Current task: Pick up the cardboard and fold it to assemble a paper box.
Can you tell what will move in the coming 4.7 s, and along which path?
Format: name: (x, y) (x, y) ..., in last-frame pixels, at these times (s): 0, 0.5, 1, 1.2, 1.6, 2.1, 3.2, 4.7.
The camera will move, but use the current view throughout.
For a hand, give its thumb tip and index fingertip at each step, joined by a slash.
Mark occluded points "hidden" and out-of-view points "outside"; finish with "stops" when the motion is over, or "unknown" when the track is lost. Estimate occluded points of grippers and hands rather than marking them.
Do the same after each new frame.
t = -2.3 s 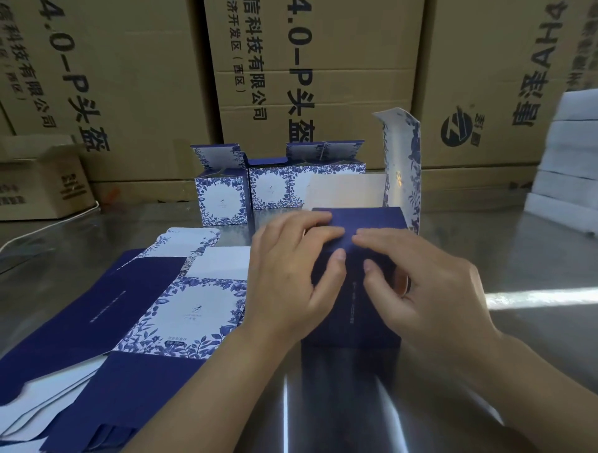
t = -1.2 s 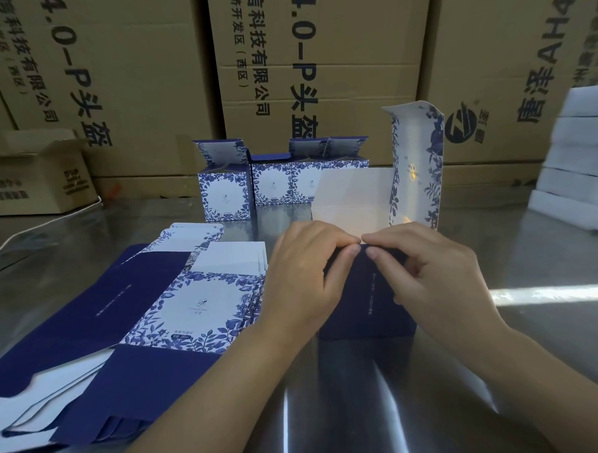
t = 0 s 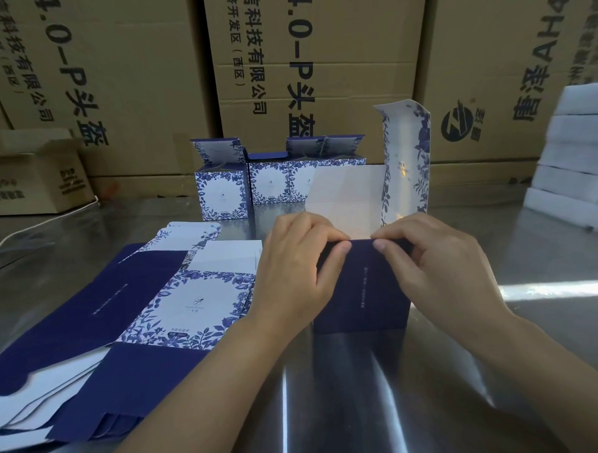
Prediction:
blue and white floral paper box: (360, 271) (354, 268) (354, 267) (353, 265) (350, 265) (349, 265) (360, 266) (370, 276)
left hand: (342, 236)/(340, 241) (319, 231)/(319, 231) (323, 230)/(320, 233) (323, 230)/(319, 234) (315, 233)/(317, 234) (309, 233)/(312, 234) (310, 225)/(314, 205) (343, 245)/(352, 229)
right hand: (381, 244)/(375, 246) (391, 238)/(379, 235) (394, 235)/(383, 236) (394, 236)/(387, 233) (406, 229)/(400, 232) (407, 229)/(396, 229) (409, 203)/(395, 229) (435, 195)/(413, 211)

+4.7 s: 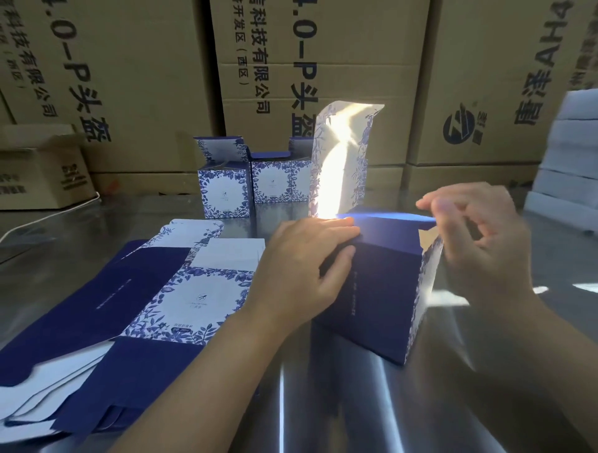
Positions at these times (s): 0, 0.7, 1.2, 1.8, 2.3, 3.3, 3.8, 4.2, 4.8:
blue and white floral paper box: (374, 276) (368, 273) (370, 270) (373, 271) (382, 272) (386, 274) (375, 267) (365, 263) (358, 259)
left hand: (347, 244)/(356, 228) (320, 233)/(327, 226) (337, 229)/(334, 229) (341, 232)/(334, 235) (355, 239)/(352, 243) (347, 241)/(351, 236) (330, 239)/(328, 236) (337, 236)/(343, 230) (344, 237)/(343, 236)
right hand: (440, 196)/(418, 212) (383, 235)/(371, 232) (378, 238)/(373, 234) (378, 240)/(378, 241) (374, 238)/(374, 246) (373, 239)/(372, 241) (381, 236)/(378, 232) (385, 240)/(379, 239) (369, 241)/(375, 239)

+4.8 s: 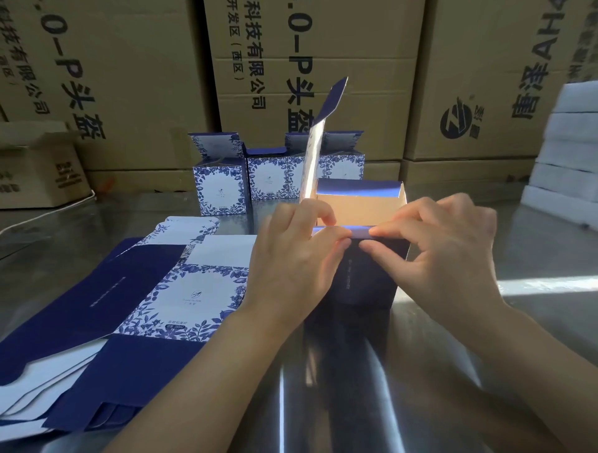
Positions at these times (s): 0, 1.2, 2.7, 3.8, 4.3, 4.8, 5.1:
blue and white floral paper box: (353, 254) (346, 247) (354, 259) (366, 283) stops
left hand: (339, 232)/(338, 231) (324, 229)/(321, 230) (311, 224)/(316, 216) (313, 242)/(318, 199) (320, 224)/(322, 216) (313, 220)/(325, 212) (312, 228)/(322, 214)
right hand: (364, 235)/(370, 233) (372, 243)/(378, 239) (417, 209)/(383, 218) (401, 221)/(387, 199) (408, 220)/(384, 206) (415, 211)/(380, 215) (405, 228)/(380, 216)

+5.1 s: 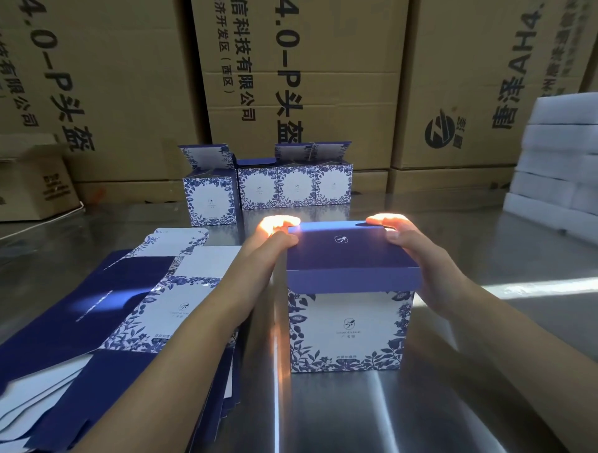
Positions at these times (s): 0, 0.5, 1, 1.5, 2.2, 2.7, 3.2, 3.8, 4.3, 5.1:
blue and white floral paper box: (349, 294) (346, 289) (344, 285) (345, 284) (341, 281) stops
left hand: (296, 239)/(306, 225) (306, 234)/(328, 233) (339, 267)/(342, 237) (344, 265)/(346, 233) (343, 261)/(343, 235) (330, 261)/(337, 241) (317, 266)/(325, 248) (318, 264)/(324, 245) (341, 255)/(346, 241) (338, 252)/(338, 243)
right hand: (386, 238)/(363, 226) (387, 219)/(363, 232) (357, 268)/(353, 229) (346, 265)/(346, 231) (345, 262)/(340, 234) (359, 262)/(344, 243) (377, 266)/(359, 240) (376, 264)/(357, 242) (346, 256)/(342, 246) (338, 257)/(333, 242)

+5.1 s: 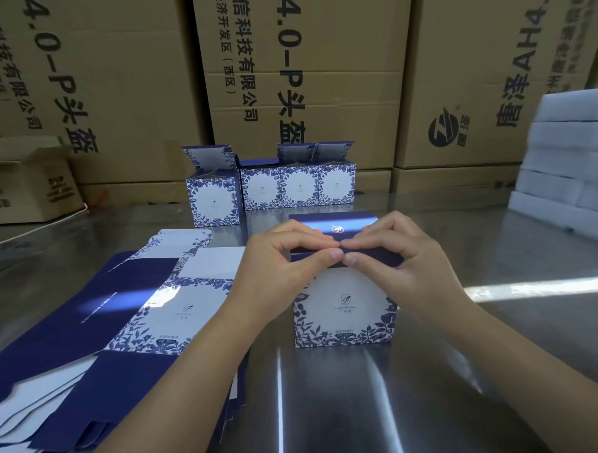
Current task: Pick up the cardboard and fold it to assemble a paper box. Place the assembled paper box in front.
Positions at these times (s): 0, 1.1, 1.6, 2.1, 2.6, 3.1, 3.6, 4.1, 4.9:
blue and white floral paper box: (345, 280) (291, 197) (263, 192) (259, 193) stops
flat blue and white floral cardboard blank: (143, 307) (143, 307) (143, 307) (143, 307) (143, 307) (143, 307) (142, 314) (171, 315) (320, 258)
left hand: (344, 253)/(344, 244) (270, 179)/(271, 172) (244, 174)/(245, 171) (238, 175)/(240, 171) (234, 231)/(224, 209) (231, 279)/(224, 260) (208, 286)/(226, 256) (202, 258)/(210, 230) (260, 250)/(230, 235)
right hand: (344, 257)/(338, 243) (317, 183)/(313, 170) (279, 178)/(278, 172) (276, 179)/(275, 168) (295, 237)/(306, 202) (288, 302)/(282, 294) (208, 320)/(263, 348) (262, 291)/(272, 312) unknown

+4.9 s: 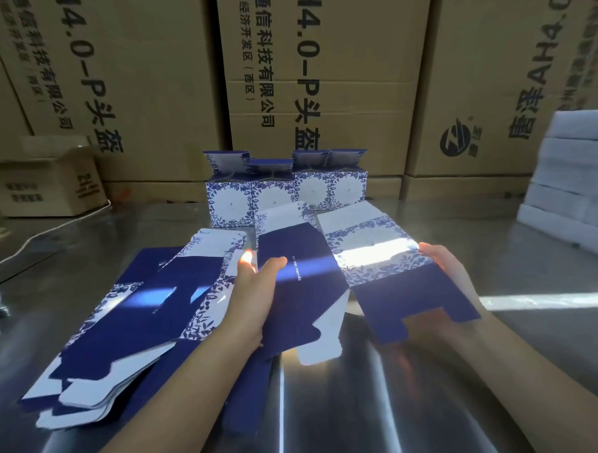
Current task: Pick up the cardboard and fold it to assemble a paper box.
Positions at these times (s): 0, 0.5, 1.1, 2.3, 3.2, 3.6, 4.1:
flat blue and white floral cardboard blank: (335, 266) (338, 273) (334, 273) (341, 286) (337, 292) (340, 284) (336, 290)
left hand: (280, 255)/(251, 240) (299, 257)/(302, 242) (296, 256)/(330, 267) (295, 286)/(294, 285) (292, 293)/(284, 289) (296, 283)/(289, 286) (298, 291)/(287, 289)

